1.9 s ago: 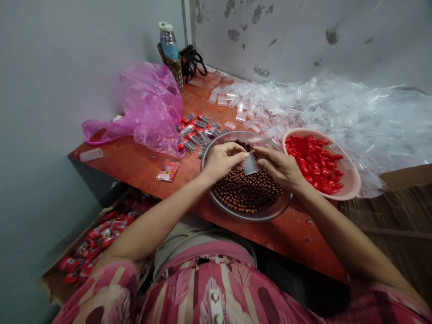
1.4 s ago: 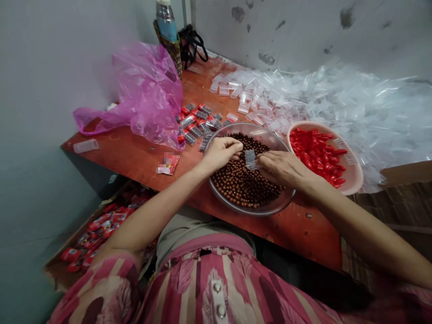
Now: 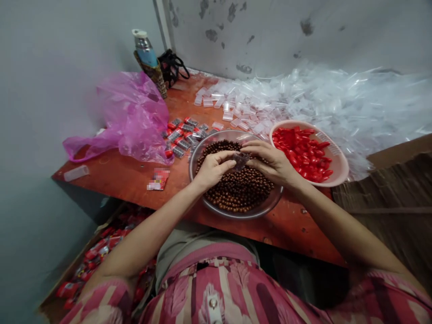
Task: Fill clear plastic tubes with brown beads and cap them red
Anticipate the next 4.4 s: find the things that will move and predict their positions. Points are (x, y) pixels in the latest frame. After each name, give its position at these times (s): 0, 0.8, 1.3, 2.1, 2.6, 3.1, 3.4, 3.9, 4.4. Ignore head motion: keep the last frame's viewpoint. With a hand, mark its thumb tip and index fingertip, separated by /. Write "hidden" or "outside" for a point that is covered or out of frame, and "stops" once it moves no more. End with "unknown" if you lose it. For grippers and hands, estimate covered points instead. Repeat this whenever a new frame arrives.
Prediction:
clear plastic tube: (240, 160) (244, 161) (234, 156) (232, 158) (234, 160) (235, 160) (236, 159) (229, 157) (236, 158)
red plastic cap: hidden hidden hidden (247, 155) (249, 162) (258, 150) (250, 159) (243, 163) (252, 146)
left hand: (238, 163)/(240, 155) (243, 165)/(247, 157) (233, 153)/(236, 149) (236, 161)/(237, 149) (235, 163)/(239, 154) (237, 163)/(240, 155) (235, 162)/(238, 154) (232, 155)/(233, 151) (236, 160)/(239, 153)
right hand: (246, 163)/(240, 153) (306, 140)/(303, 143) unknown

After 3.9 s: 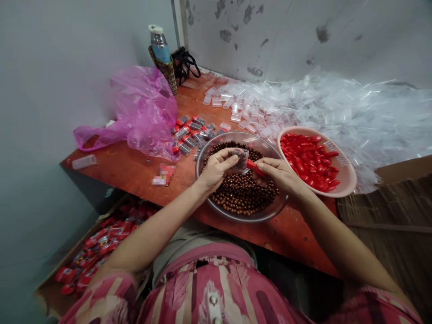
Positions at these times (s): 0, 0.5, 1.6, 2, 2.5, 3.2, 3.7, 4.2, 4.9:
clear plastic tube: (240, 158) (247, 160) (246, 172) (245, 160) (250, 168) (226, 126) (190, 138) stops
clear plastic tube: (245, 170) (245, 170) (245, 170) (245, 170) (245, 170) (245, 170) (240, 168) (240, 165) (241, 159)
red plastic cap: (253, 166) (265, 149) (254, 173) (250, 156) (256, 165) (229, 118) (199, 137) stops
left hand: (244, 156)/(244, 152) (246, 162)/(249, 155) (246, 175)/(257, 168) (244, 161)/(248, 150) (248, 169)/(257, 161) (224, 126)/(226, 116) (225, 147)/(229, 138) (218, 150)/(221, 142) (238, 162)/(242, 155)
right hand: (255, 164)/(254, 171) (263, 158)/(259, 144) (257, 177)/(251, 172) (261, 171)/(259, 147) (255, 163)/(247, 161) (247, 157)/(241, 149) (245, 167)/(238, 164) (233, 171)/(231, 175) (243, 169)/(243, 151)

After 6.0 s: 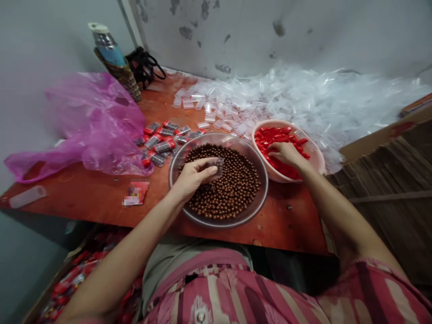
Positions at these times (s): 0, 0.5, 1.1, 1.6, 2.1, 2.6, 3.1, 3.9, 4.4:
red plastic cap: hidden (263, 149) (225, 169) (222, 168) (226, 173) (226, 158) (222, 168) (233, 160) (241, 165)
left hand: (220, 168)/(219, 159) (222, 171)/(224, 161) (219, 175)/(227, 168) (217, 175)/(225, 167) (212, 169)/(218, 160) (212, 168)/(216, 155) (214, 173)/(221, 164) (213, 173)/(214, 157) (214, 173)/(218, 163)
right hand: (272, 153)/(268, 150) (264, 150)/(262, 140) (224, 179)/(220, 168) (221, 177)/(219, 165) (226, 176)/(225, 168) (227, 164)/(223, 146) (220, 175)/(220, 168) (230, 165)/(225, 162) (231, 167)/(231, 166)

